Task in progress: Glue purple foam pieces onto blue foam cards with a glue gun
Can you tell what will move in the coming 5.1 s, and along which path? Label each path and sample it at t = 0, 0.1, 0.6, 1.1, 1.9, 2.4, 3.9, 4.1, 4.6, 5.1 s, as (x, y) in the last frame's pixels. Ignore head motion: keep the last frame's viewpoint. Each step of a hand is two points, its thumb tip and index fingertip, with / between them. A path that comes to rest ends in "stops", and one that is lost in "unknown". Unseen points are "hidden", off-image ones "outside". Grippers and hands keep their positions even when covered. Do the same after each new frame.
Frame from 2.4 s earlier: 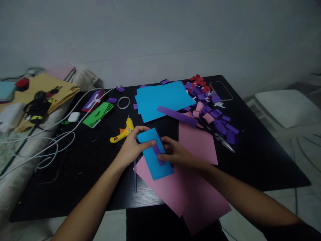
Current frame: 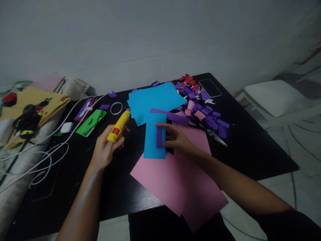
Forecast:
small blue foam card: (155, 136) (155, 136) (157, 136) (157, 137) (156, 136) (158, 134) (149, 152) (150, 150) (146, 142) (150, 139)
short purple foam strip: (159, 136) (159, 136) (161, 129) (160, 132) (160, 135) (161, 134) (152, 149) (152, 147) (147, 139) (151, 136)
yellow glue gun: (118, 128) (119, 131) (130, 145) (135, 147) (136, 147) (129, 144) (119, 139) stops
left hand: (124, 137)/(125, 129) (124, 137)/(128, 131) (131, 150)/(138, 148) (139, 150)/(138, 154) (140, 150)/(137, 155) (131, 148)/(128, 149) (146, 141)/(142, 136) (145, 141)/(140, 136) (137, 135)/(130, 132) (143, 141)/(134, 129)
right hand: (161, 146)/(156, 125) (161, 146)/(156, 125) (160, 132)/(157, 124) (161, 134)/(156, 126) (162, 135)/(157, 125) (160, 137)/(158, 124) (156, 160)/(156, 141) (157, 155)/(153, 139) (154, 147)/(154, 136) (158, 138)/(161, 126)

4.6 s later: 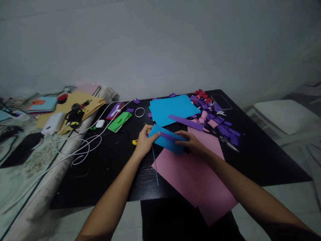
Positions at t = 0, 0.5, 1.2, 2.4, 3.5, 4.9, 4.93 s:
small blue foam card: (168, 139) (171, 137) (171, 138) (170, 138) (171, 139) (175, 142) (175, 143)
short purple foam strip: (169, 137) (171, 135) (171, 136) (171, 137) (172, 137) (175, 142) (175, 142)
left hand: (162, 132)/(155, 130) (167, 137)/(158, 128) (166, 137)/(159, 132) (165, 137)/(159, 133) (165, 137)/(160, 133) (167, 140)/(163, 135) (167, 140)/(164, 135)
right hand: (174, 144)/(173, 136) (178, 137)/(179, 129) (177, 138)/(179, 132) (180, 137)/(180, 132) (178, 137)/(180, 132) (183, 133)/(185, 130) (185, 132)/(186, 129)

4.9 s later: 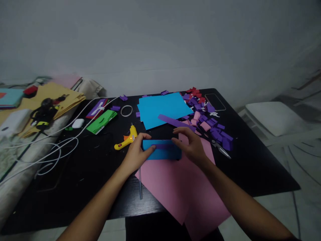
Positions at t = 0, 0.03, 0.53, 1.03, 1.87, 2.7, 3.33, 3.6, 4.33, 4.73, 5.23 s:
left hand: (154, 145)/(151, 138) (154, 145)/(151, 139) (157, 147)/(161, 143) (162, 154)/(165, 152) (175, 156)/(180, 152) (171, 152)/(175, 151) (154, 137)/(154, 143) (157, 136)/(158, 132) (155, 138)/(158, 135) (152, 140)/(161, 136) (157, 139)/(160, 137)
right hand: (172, 138)/(174, 134) (174, 137)/(175, 133) (179, 134)/(173, 140) (183, 129)/(173, 143) (174, 143)/(163, 168) (176, 141)/(164, 167) (176, 128)/(168, 148) (184, 125)/(181, 129) unknown

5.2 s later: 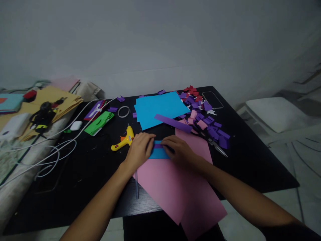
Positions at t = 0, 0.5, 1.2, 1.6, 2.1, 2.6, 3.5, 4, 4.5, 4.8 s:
left hand: (153, 139)/(156, 137) (159, 145)/(161, 141) (151, 137)/(151, 142) (152, 138)/(156, 135) (156, 141)/(155, 141) (151, 137)/(150, 140) (154, 150)/(159, 143) (162, 164)/(155, 146) (160, 163)/(153, 143) (159, 162)/(153, 143)
right hand: (165, 146)/(159, 144) (164, 148)/(157, 142) (163, 151)/(155, 140) (164, 151)/(154, 138) (164, 154)/(155, 142) (164, 154)/(155, 139) (165, 150)/(158, 148) (166, 160)/(163, 145) (167, 163)/(164, 144) (169, 160)/(164, 145)

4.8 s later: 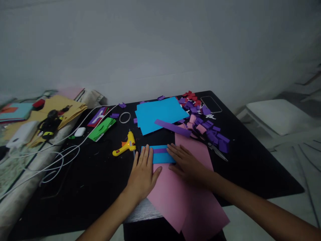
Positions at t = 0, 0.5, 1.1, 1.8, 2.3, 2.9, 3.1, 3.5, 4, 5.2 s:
small blue foam card: (160, 155) (162, 156) (161, 155) (164, 158) (160, 149) (162, 142) (163, 140) (162, 137) stops
short purple foam strip: (159, 151) (159, 152) (159, 154) (156, 150) (154, 148) (162, 140) stops
long purple foam strip: (173, 128) (170, 126) (168, 127) (155, 151) (144, 152) (146, 158) (146, 157) (149, 158) (152, 171) (144, 172)
left hand: (160, 167)/(154, 148) (154, 141)/(155, 140) (150, 140)/(153, 138) (150, 145)/(152, 141) (141, 138)/(142, 148) (147, 139)/(145, 148) (147, 138)/(145, 147) (151, 140)/(148, 149) (152, 143)/(151, 153) (161, 148)/(156, 151)
right hand: (170, 165)/(164, 149) (174, 129)/(172, 125) (175, 124)/(176, 125) (155, 151)/(158, 151) (156, 151)/(155, 153) (160, 152)/(154, 153) (161, 152)/(153, 148) (161, 146)/(156, 142) (159, 147)/(161, 148) (160, 146)/(161, 150)

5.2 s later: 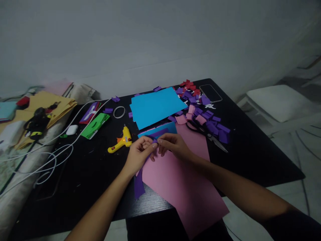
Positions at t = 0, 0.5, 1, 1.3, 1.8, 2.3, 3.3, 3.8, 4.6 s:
long purple foam strip: (141, 169) (148, 170) (146, 171) (147, 168) (144, 172) (143, 175) (141, 174) (141, 173) (144, 175)

